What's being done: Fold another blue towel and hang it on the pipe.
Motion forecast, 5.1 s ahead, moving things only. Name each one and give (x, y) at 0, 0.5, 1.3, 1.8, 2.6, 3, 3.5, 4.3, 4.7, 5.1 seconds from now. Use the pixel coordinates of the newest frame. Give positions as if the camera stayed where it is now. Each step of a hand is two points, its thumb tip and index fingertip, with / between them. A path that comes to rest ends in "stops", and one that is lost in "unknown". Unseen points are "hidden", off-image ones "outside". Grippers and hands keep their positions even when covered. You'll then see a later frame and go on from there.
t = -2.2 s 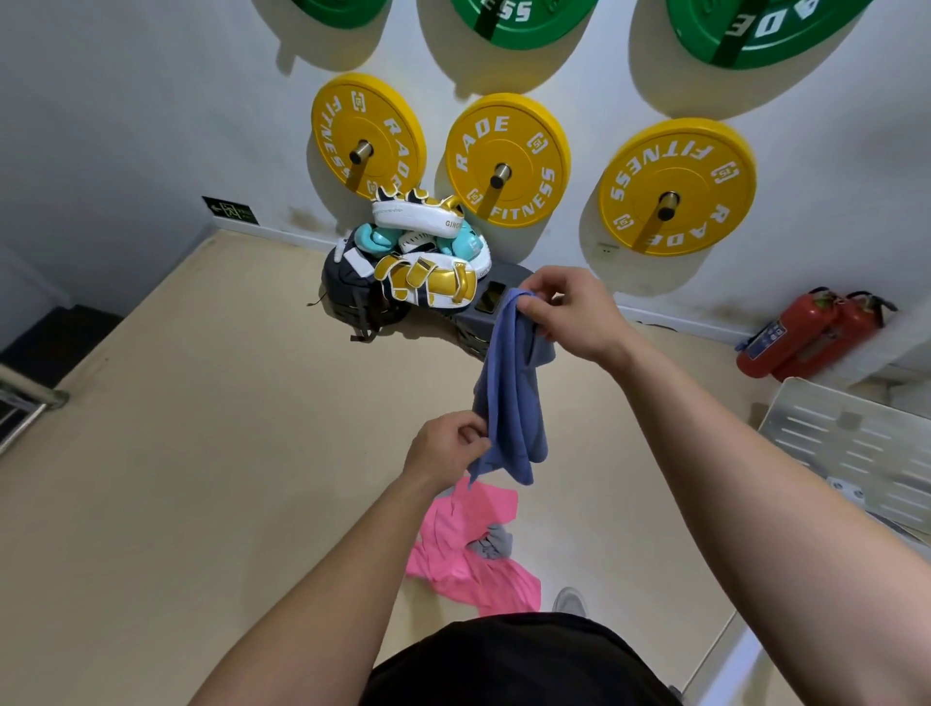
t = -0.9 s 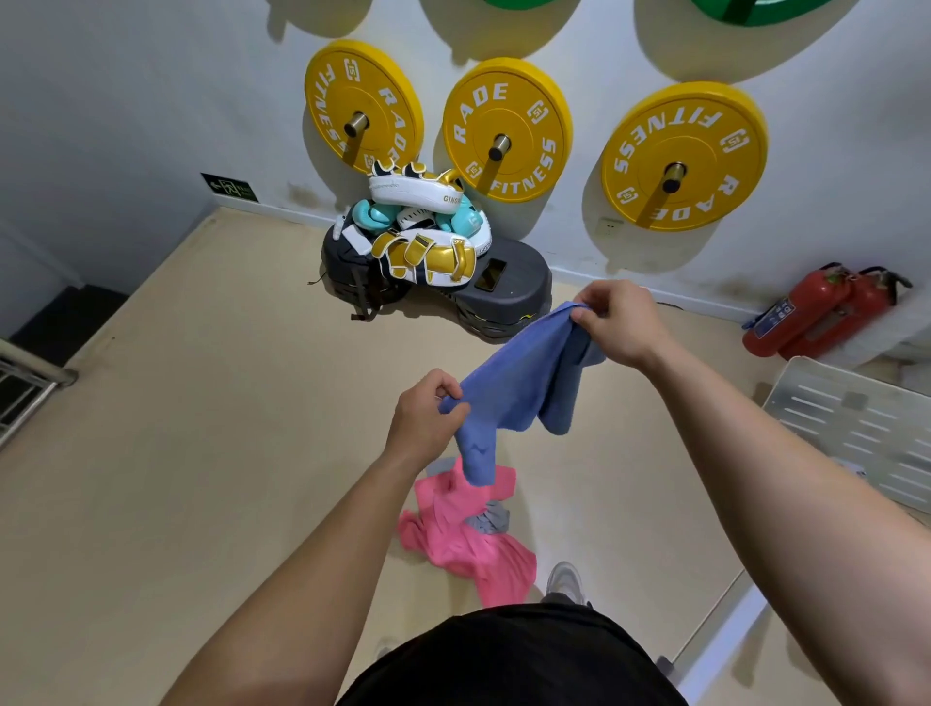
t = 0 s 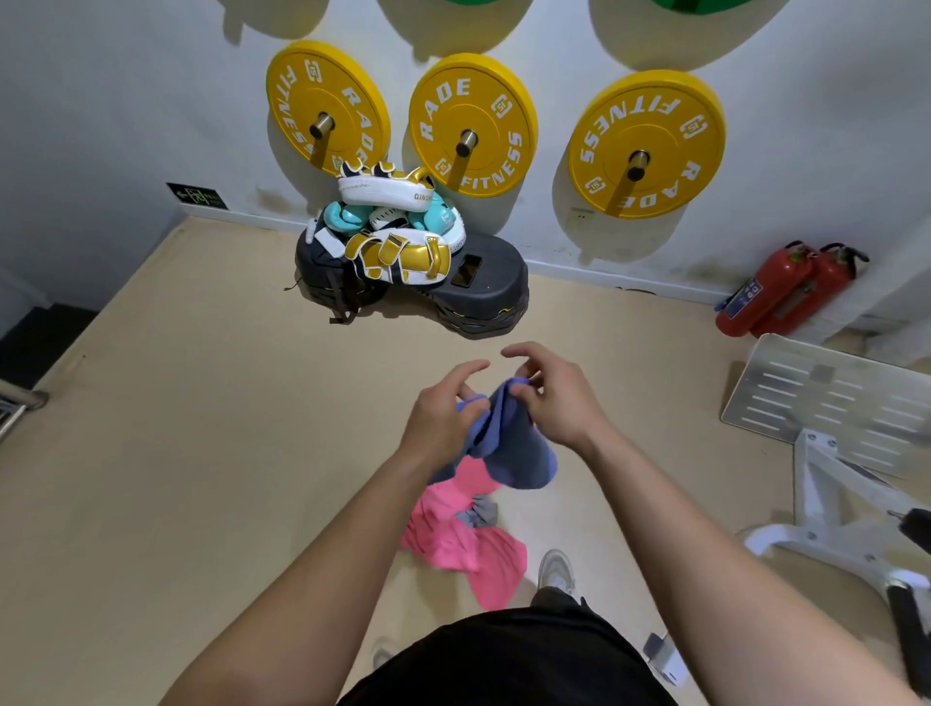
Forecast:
blue towel: (508, 437) (494, 454) (498, 444) (455, 422) (454, 431) (443, 431) (450, 427) (452, 408) (416, 394) (384, 388)
left hand: (482, 400)/(491, 370) (465, 402)/(477, 400) (474, 399)/(471, 386) (457, 380)/(469, 373) (447, 375)/(449, 369) (440, 366)/(448, 360) (436, 369)/(443, 359) (400, 345)/(410, 340) (344, 331)/(351, 324) (394, 338)/(407, 339)
right hand: (518, 388)/(502, 358) (524, 413)/(512, 413) (500, 394)/(498, 384) (491, 395)/(471, 385) (461, 373)/(461, 381) (456, 367)/(460, 377) (446, 365)/(440, 376) (489, 385)/(483, 388) (519, 396)/(501, 396) (435, 376)/(427, 357)

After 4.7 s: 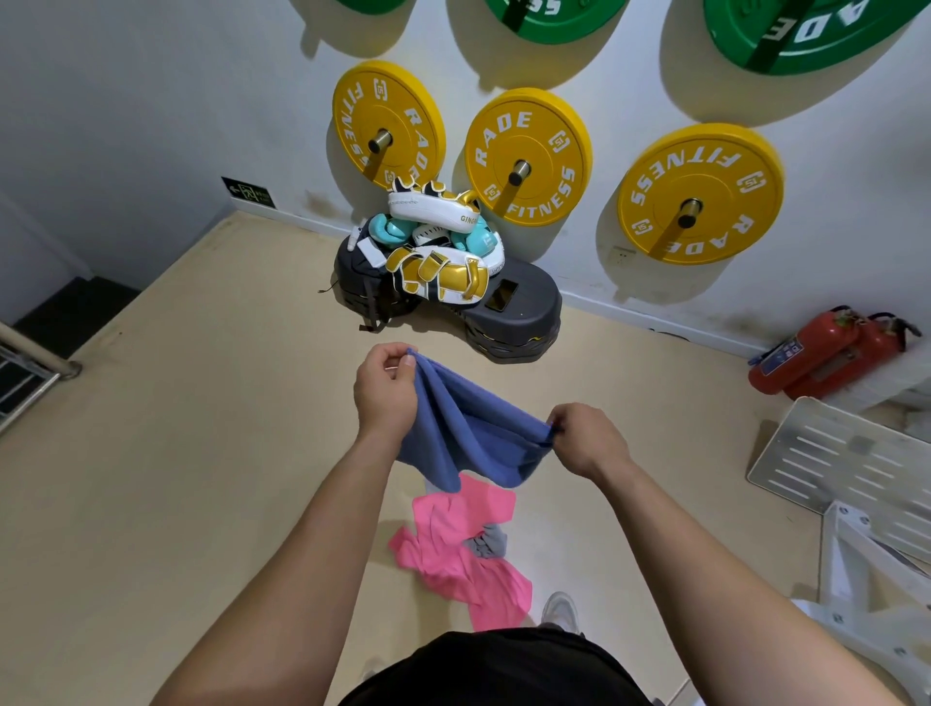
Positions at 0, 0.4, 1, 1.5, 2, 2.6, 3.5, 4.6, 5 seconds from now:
blue towel: (465, 426) (440, 419) (465, 453) (461, 425) (446, 449) (430, 393) (490, 392) (499, 438) (506, 438)
left hand: (404, 356)/(411, 349) (455, 370)/(469, 373) (443, 360)/(454, 357) (395, 350)/(404, 343) (354, 363)/(362, 355) (432, 336)/(446, 342) (385, 352)/(386, 347) (484, 419)/(503, 396) (455, 437)/(454, 420)
right hand: (569, 441)/(550, 439) (489, 412)/(481, 390) (527, 445)/(517, 445) (566, 459)/(556, 457) (593, 464)/(561, 473) (468, 402)/(474, 330) (577, 379)/(583, 391) (498, 412)/(501, 395) (530, 393)/(520, 391)

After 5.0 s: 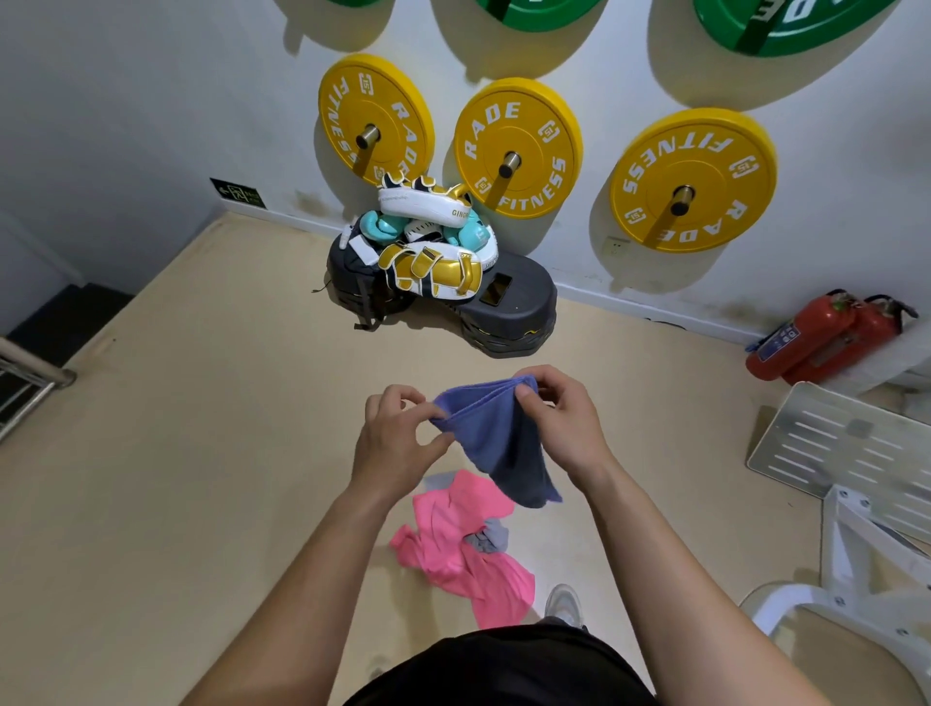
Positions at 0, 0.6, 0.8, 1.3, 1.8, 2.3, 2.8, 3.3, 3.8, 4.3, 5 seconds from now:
blue towel: (499, 434) (459, 419) (457, 416) (506, 366) (496, 375) (499, 424) (487, 435) (489, 457) (631, 505) outside outside
left hand: (447, 435)/(446, 418) (463, 373)/(454, 328) (468, 362)/(447, 318) (487, 431)/(478, 416) (383, 368)/(395, 369) (430, 379)/(425, 405) (474, 392)/(489, 411) (481, 437)/(490, 443) (593, 435)/(578, 458) (929, 373)/(902, 397) outside
right hand: (522, 388)/(511, 386) (510, 391)/(497, 356) (474, 371)/(487, 359) (505, 255)/(492, 254) (618, 331)/(618, 341) (574, 383)/(567, 389) (493, 421)/(489, 400) (507, 497)/(517, 428) (672, 497)/(669, 494) outside outside

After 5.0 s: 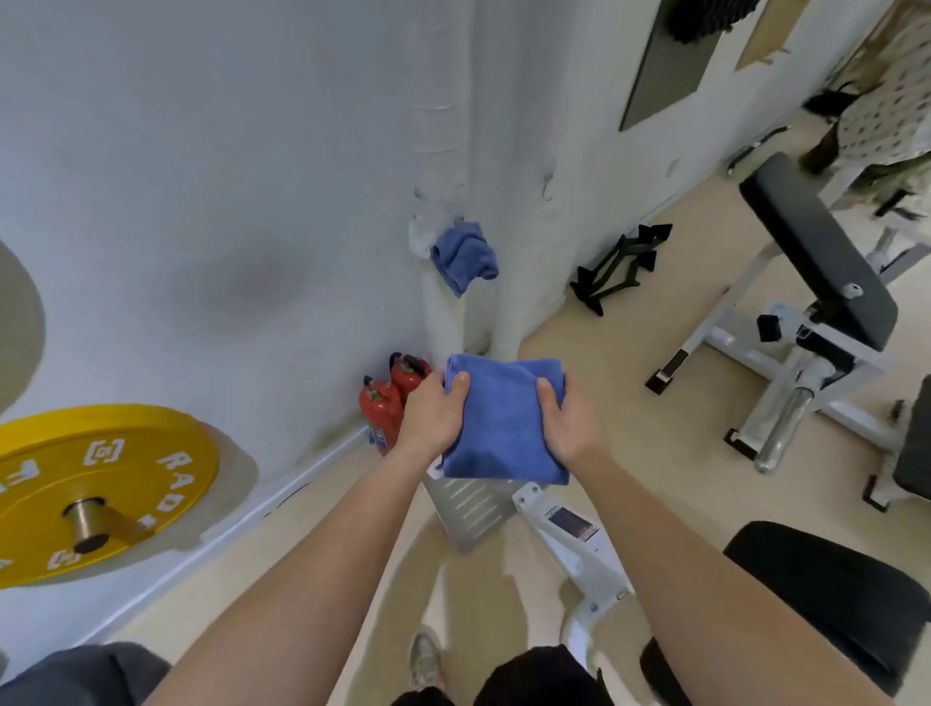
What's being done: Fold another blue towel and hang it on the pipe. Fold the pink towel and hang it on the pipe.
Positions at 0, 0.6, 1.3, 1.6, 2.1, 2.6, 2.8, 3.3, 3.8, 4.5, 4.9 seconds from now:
blue towel: (503, 418) (574, 264) (550, 189) (551, 202) (559, 192) (557, 196) (555, 197) (560, 182) (568, 174) hidden hidden
left hand: (463, 371)/(466, 387) (550, 254)/(543, 262) (525, 189)/(524, 192) (533, 206)/(528, 211) (541, 192)/(542, 189) (551, 207)/(541, 194) (545, 207)/(539, 201) (547, 189)/(540, 190) (490, 244)/(482, 250) (188, 674)/(151, 671) outside
right hand: (543, 378)/(545, 393) (582, 272)/(590, 271) (561, 182)/(556, 181) (559, 193)/(562, 181) (554, 187)/(556, 188) (559, 208)/(553, 193) (555, 206)/(552, 194) (570, 188)/(562, 186) (521, 230)/(522, 234) (212, 602)/(192, 586) outside

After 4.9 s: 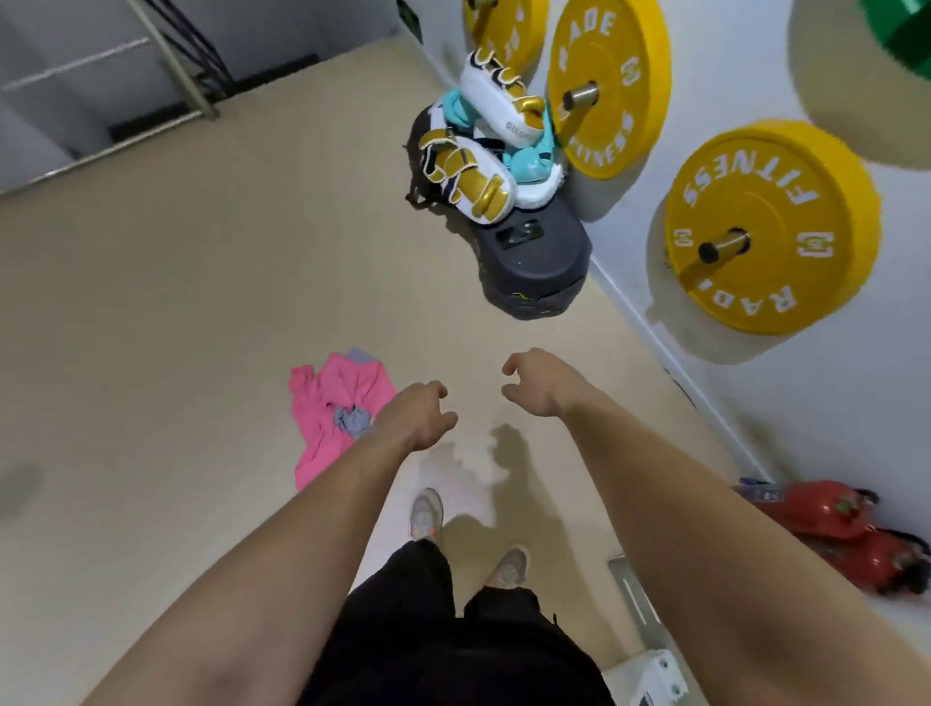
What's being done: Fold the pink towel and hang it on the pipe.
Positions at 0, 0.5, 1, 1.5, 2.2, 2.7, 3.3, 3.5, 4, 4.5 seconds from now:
pink towel: (345, 390) (345, 390) (345, 390) (345, 390) (320, 376) (237, 311) (221, 270) (210, 254) (201, 249) (177, 233)
left hand: (452, 415)/(441, 391) (257, 400)/(247, 381) (183, 366)/(182, 360) (304, 406)/(297, 403) (311, 392)/(313, 392) (202, 300)/(206, 302) (74, 244)/(93, 245) (92, 228)/(112, 230) (138, 201)/(132, 194) (81, 230)/(87, 216)
right hand: (508, 386)/(506, 369) (306, 357)/(311, 345) (222, 345)/(228, 346) (334, 390)/(335, 388) (333, 384)/(336, 386) (251, 288)/(245, 293) (261, 210)/(241, 218) (237, 193)/(220, 203) (133, 189)/(142, 199) (153, 175)/(155, 184)

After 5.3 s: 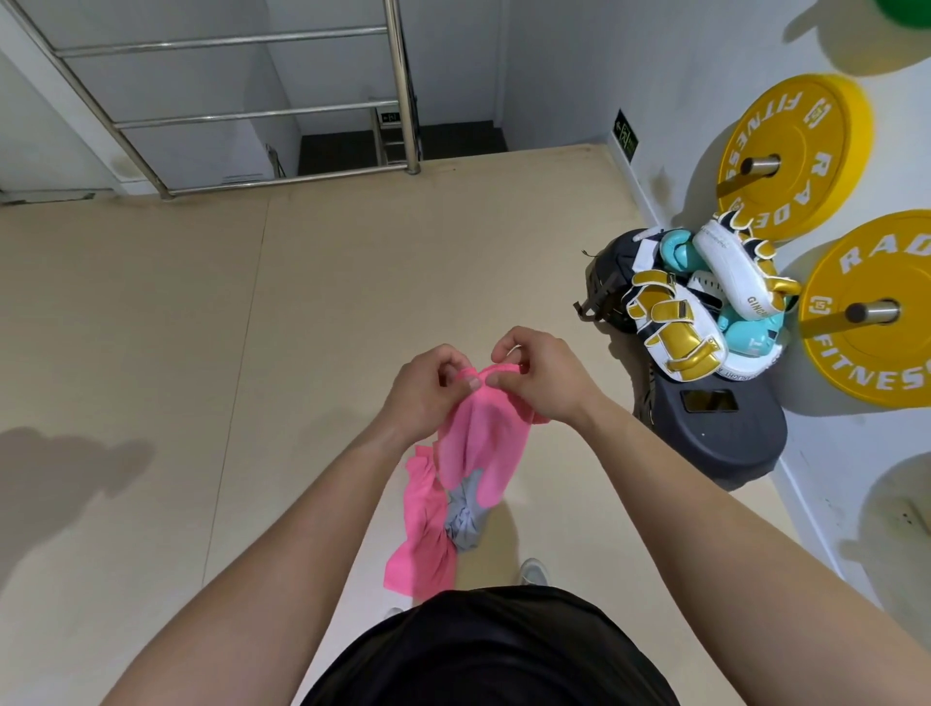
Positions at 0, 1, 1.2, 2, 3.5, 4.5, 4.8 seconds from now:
pink towel: (484, 429) (471, 432) (477, 452) (471, 445) (466, 445) (446, 423) (438, 427)
left hand: (476, 383)/(469, 377) (425, 367)/(429, 366) (451, 381)/(459, 378) (465, 387)/(476, 383) (448, 380)/(459, 376) (352, 359)/(360, 353) (352, 355)/(359, 348)
right hand: (494, 376)/(498, 362) (525, 393)/(525, 393) (511, 412)/(478, 405) (477, 389)/(490, 389) (494, 410)/(476, 404) (526, 416)/(525, 401) (544, 420)/(521, 432)

